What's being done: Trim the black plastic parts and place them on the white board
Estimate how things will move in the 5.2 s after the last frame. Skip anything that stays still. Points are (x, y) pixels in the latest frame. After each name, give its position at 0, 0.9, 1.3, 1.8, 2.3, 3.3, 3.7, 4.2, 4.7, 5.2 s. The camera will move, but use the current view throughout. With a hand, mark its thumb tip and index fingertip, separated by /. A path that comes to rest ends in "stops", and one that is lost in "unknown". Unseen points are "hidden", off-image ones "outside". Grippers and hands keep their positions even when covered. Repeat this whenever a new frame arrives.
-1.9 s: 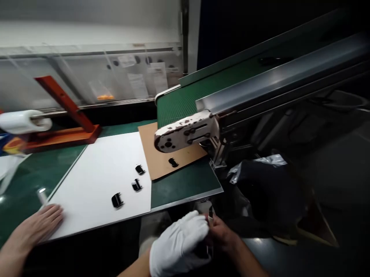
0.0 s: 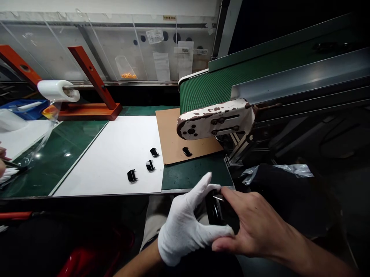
glossy black plastic part: (214, 209) (212, 209) (209, 207) (210, 205) (212, 210) (203, 211) (200, 205) (201, 205) (200, 200) (204, 198)
thin trimming knife with pale handle: (248, 200) (275, 216) (272, 214) (278, 215) (285, 218) (278, 213) (275, 210) (269, 207) (235, 214) (233, 211)
left hand: (231, 235)/(211, 174) (230, 232)/(211, 177) (227, 229)/(208, 177) (227, 230)/(208, 173) (228, 238)/(209, 174) (216, 228)/(200, 175) (217, 223)/(195, 173) (217, 221)/(197, 172) (211, 211)/(199, 169) (210, 218)/(190, 168)
right hand: (211, 248)/(217, 207) (212, 248)/(219, 209) (212, 242)/(219, 211) (210, 247)/(219, 206) (208, 258)/(220, 205) (202, 254)/(218, 209) (200, 247)/(214, 208) (202, 239)/(216, 213) (213, 213)/(212, 210) (217, 209)/(214, 211)

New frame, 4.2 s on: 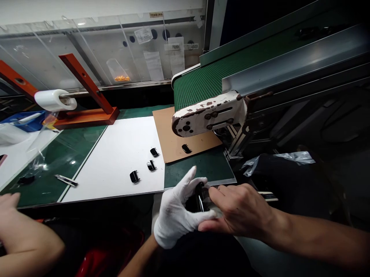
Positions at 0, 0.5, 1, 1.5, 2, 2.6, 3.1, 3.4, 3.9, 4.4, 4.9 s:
glossy black plastic part: (200, 199) (198, 194) (203, 192) (202, 197) (200, 202) (199, 208) (189, 209) (192, 209) (198, 207) (200, 210) (201, 212)
thin trimming knife with pale handle: (265, 195) (232, 204) (232, 202) (231, 210) (229, 218) (233, 217) (233, 211) (222, 222) (226, 229) hidden hidden
left hand: (216, 212)/(194, 167) (210, 204)/(196, 165) (210, 210)/(188, 165) (215, 223)/(191, 171) (215, 225)/(189, 174) (214, 235)/(193, 175) (196, 242)/(183, 173) (203, 239)/(185, 177) (214, 232)/(187, 176) (219, 236)/(192, 176) (221, 241)/(194, 179)
right hand: (201, 230)/(216, 205) (212, 205)/(211, 203) (217, 201)/(214, 204) unknown

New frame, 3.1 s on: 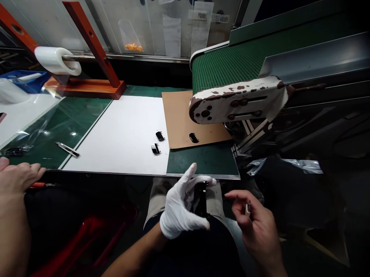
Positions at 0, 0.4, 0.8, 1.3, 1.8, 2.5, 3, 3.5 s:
glossy black plastic part: (201, 199) (203, 200) (209, 199) (216, 205) (216, 207) (212, 204) (211, 200) (209, 194)
thin trimming knife with pale handle: (247, 209) (240, 220) (242, 227) hidden hidden hidden hidden (229, 202)
left hand: (210, 236)/(195, 161) (215, 233)/(197, 165) (224, 226)/(199, 164) (230, 231)/(207, 165) (231, 237)/(212, 169) (226, 225)/(208, 167) (224, 220)/(205, 167) (224, 213)/(201, 161)
right hand: (233, 215)/(225, 197) (222, 244)/(213, 188) (220, 240)/(215, 196) (221, 245)/(218, 201) (227, 258)/(211, 199) (220, 243)/(209, 191) (217, 235)/(208, 195) (225, 220)/(214, 204)

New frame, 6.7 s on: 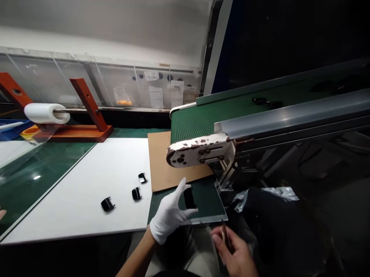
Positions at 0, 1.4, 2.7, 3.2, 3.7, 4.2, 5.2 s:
glossy black plastic part: (189, 199) (199, 256) (199, 249) (198, 244) (199, 244) (195, 241) (198, 245)
thin trimming knife with pale handle: (225, 235) hidden (261, 254) (260, 254) (259, 254) (257, 252) (267, 260)
left hand: (192, 208)/(183, 177) outside/(198, 209) outside/(196, 206) (213, 275)/(191, 202) (214, 275)/(193, 204) (213, 265)/(193, 205) outside/(192, 204)
right hand: (215, 236)/(210, 238) outside/(208, 250) outside/(208, 249) outside/(204, 241) outside/(206, 243) outside/(206, 245) outside/(209, 247)

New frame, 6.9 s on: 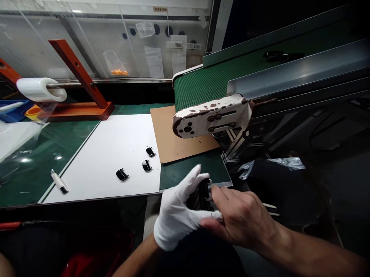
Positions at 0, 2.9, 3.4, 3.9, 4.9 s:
glossy black plastic part: (205, 195) hidden hidden (138, 179) (138, 179)
glossy black plastic part: (273, 55) (282, 48) outside (214, 200) (210, 195)
black plastic part with runner: (295, 56) (288, 52) outside (285, 94) (241, 192)
thin trimming knife with pale handle: (268, 206) hidden hidden hidden (221, 223)
left hand: (221, 218)/(197, 166) (281, 49)/(281, 46) outside (202, 189)/(215, 185) (215, 221)/(195, 166)

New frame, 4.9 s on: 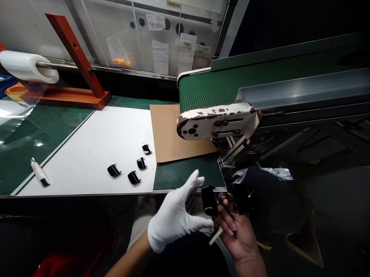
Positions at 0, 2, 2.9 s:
glossy black plastic part: (209, 200) (207, 228) (175, 150)
black plastic part with runner: (239, 199) (245, 231) (239, 213)
thin trimming knife with pale handle: (220, 232) (226, 244) (264, 234)
left hand: (214, 229)/(197, 170) (227, 257)/(222, 207) (162, 159)/(161, 153)
right hand: (228, 202)/(225, 199) (223, 221)/(219, 225) (249, 217)/(241, 219)

